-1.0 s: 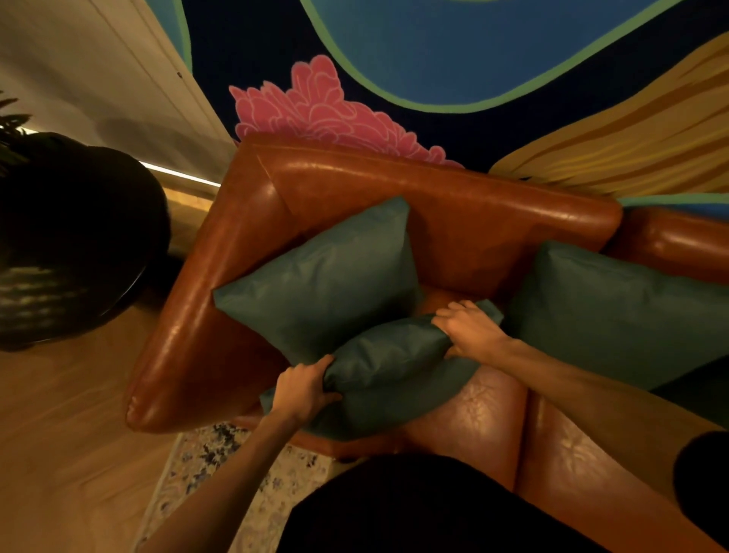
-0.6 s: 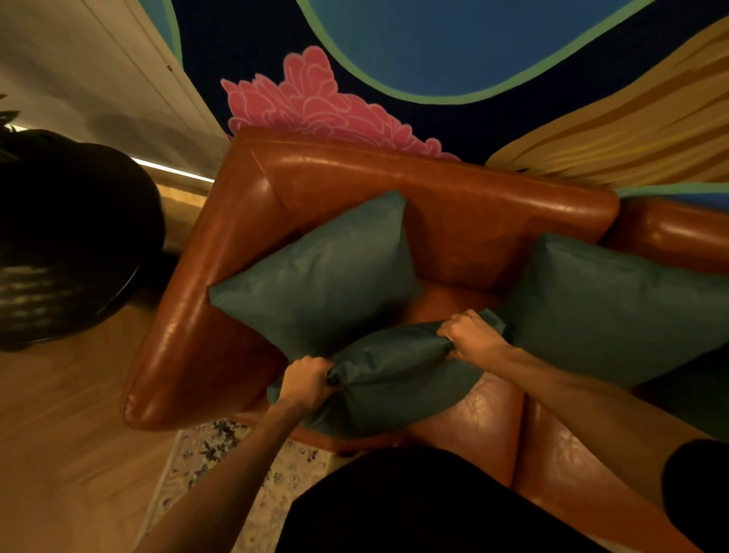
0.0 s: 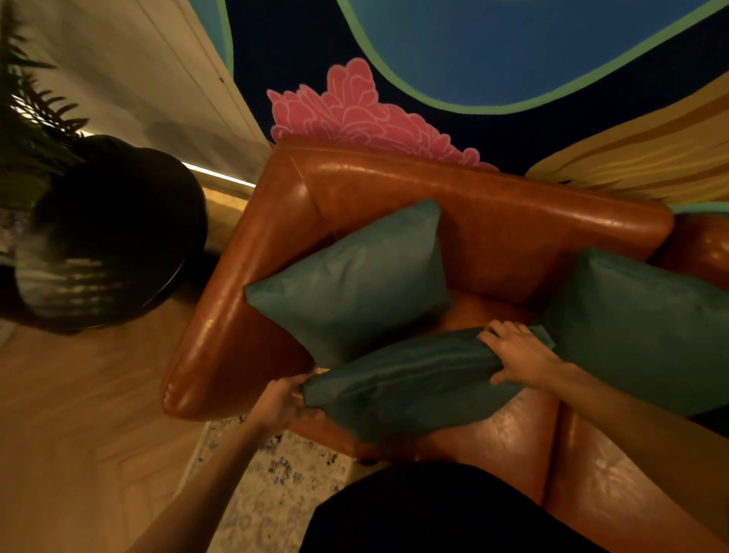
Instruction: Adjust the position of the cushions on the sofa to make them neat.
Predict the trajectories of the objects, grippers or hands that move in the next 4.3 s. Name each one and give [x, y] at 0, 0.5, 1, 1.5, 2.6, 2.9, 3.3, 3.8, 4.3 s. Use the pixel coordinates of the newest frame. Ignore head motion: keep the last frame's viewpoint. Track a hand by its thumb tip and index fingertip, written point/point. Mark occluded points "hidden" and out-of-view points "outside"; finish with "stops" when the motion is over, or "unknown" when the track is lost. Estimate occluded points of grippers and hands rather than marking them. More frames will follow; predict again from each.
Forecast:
dark green cushion: [412, 382] [432, 379] [441, 357] [445, 338] [451, 329] [451, 329] [451, 329] [458, 330] [438, 333]
dark green cushion: [359, 282] [359, 282] [359, 282] [359, 282] [353, 274] [350, 274] [349, 278] [337, 287] [337, 287]
left hand: [320, 418]/[324, 382] [369, 409]/[362, 349] [390, 367]/[379, 342] [403, 360]/[386, 329] [296, 287]/[271, 271] [285, 290]/[269, 278] [281, 294]/[271, 276] [398, 375]/[380, 332] [378, 366]/[367, 338]
right hand: [490, 385]/[478, 337] [522, 380]/[503, 327] [508, 316]/[506, 303] [511, 288]/[495, 270] [423, 211]/[440, 215] [421, 222]/[429, 225] [420, 238]/[424, 237] [471, 315]/[490, 284] [468, 315]/[481, 286]

